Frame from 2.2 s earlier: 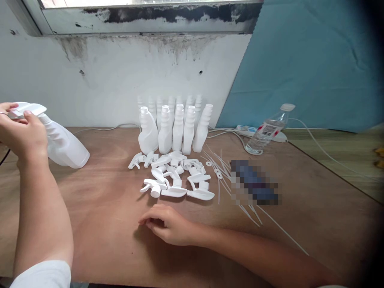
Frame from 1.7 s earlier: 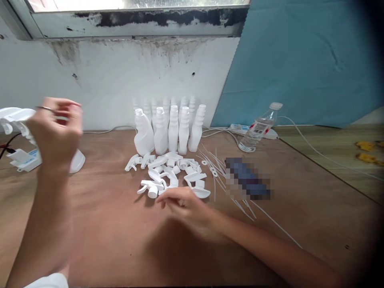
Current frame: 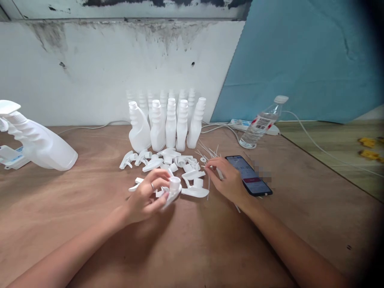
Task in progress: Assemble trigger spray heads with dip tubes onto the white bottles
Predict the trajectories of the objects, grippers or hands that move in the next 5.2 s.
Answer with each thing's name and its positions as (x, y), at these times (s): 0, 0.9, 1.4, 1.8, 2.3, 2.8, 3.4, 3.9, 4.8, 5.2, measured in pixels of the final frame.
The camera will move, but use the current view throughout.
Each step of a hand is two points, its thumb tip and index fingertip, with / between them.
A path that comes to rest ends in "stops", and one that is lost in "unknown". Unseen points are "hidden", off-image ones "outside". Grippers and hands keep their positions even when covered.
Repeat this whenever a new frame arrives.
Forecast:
white trigger spray head: (170, 190) (177, 207) (180, 204) (180, 206) stops
thin plastic dip tube: hidden hidden hidden hidden hidden hidden hidden hidden (203, 163) (227, 159)
left hand: (166, 192)/(169, 191) (176, 217)/(178, 205) (174, 210)/(185, 207) (175, 211)/(185, 208) (175, 210)/(182, 210) (174, 210)/(181, 207) (173, 212)/(182, 204) (175, 214)/(184, 207) (179, 215)/(184, 198) (180, 216)/(187, 201)
right hand: (209, 169)/(206, 170) (189, 209)/(185, 207) (188, 209)/(183, 210) (188, 208)/(183, 210) (189, 208)/(182, 210) (187, 208)/(181, 208) (222, 165)/(221, 166) (228, 170)/(230, 175) (210, 177)/(213, 183) (201, 190)/(194, 193)

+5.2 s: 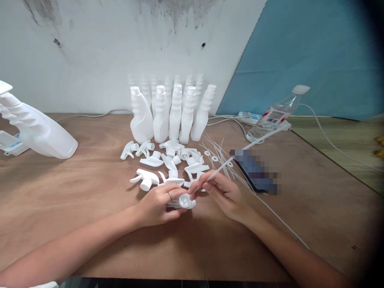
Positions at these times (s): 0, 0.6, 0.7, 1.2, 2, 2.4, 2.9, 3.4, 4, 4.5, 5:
white trigger spray head: (184, 202) (183, 202) (183, 202) (184, 202) (180, 201) (178, 208) (192, 212) hidden hidden (282, 116) (232, 143)
thin plastic dip tube: (239, 153) (253, 165) (253, 164) (267, 185) (213, 153) (178, 164) (199, 140) (213, 95) (208, 93) (225, 137) hidden
white plastic bottle: (142, 118) (142, 118) (142, 118) (142, 118) (142, 118) (142, 118) (142, 118) (136, 110) (114, 94) (179, 151) (187, 192)
left hand: (183, 210)/(190, 195) (183, 209)/(191, 194) (183, 209)/(191, 194) (184, 208)/(188, 197) (183, 209)/(185, 200) (181, 206)/(175, 184) (143, 121)/(130, 108) (139, 107)/(131, 91) (133, 99)/(134, 78) (186, 160)/(198, 141) (198, 189)/(184, 180)
right hand: (207, 185)/(200, 187) (198, 193)/(191, 195) (196, 195)/(189, 197) (193, 196)/(185, 200) (186, 196)/(179, 200) (194, 209)/(178, 206) (204, 209)/(190, 201) unknown

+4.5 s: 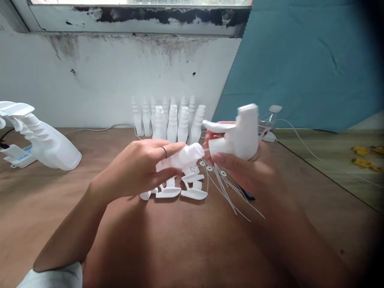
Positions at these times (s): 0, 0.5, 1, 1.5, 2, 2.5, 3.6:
white trigger spray head: (239, 136) (210, 154) (199, 162) (179, 160) (182, 165) (184, 169) (195, 176)
white plastic bottle: (175, 161) (183, 197) (180, 200) (173, 201) (174, 204) (175, 206) (182, 210)
left hand: (180, 168)/(189, 152) (191, 193)/(179, 185) (193, 169)/(203, 149) (166, 167)/(171, 155) (170, 171)/(170, 167) (170, 174)/(172, 170) (179, 180)/(184, 172)
right hand: (212, 154)/(214, 133) (202, 179)/(201, 162) (190, 182)/(191, 169) (175, 184)/(169, 168) (171, 185)/(173, 160) (173, 188)/(168, 163) (176, 206)/(176, 187)

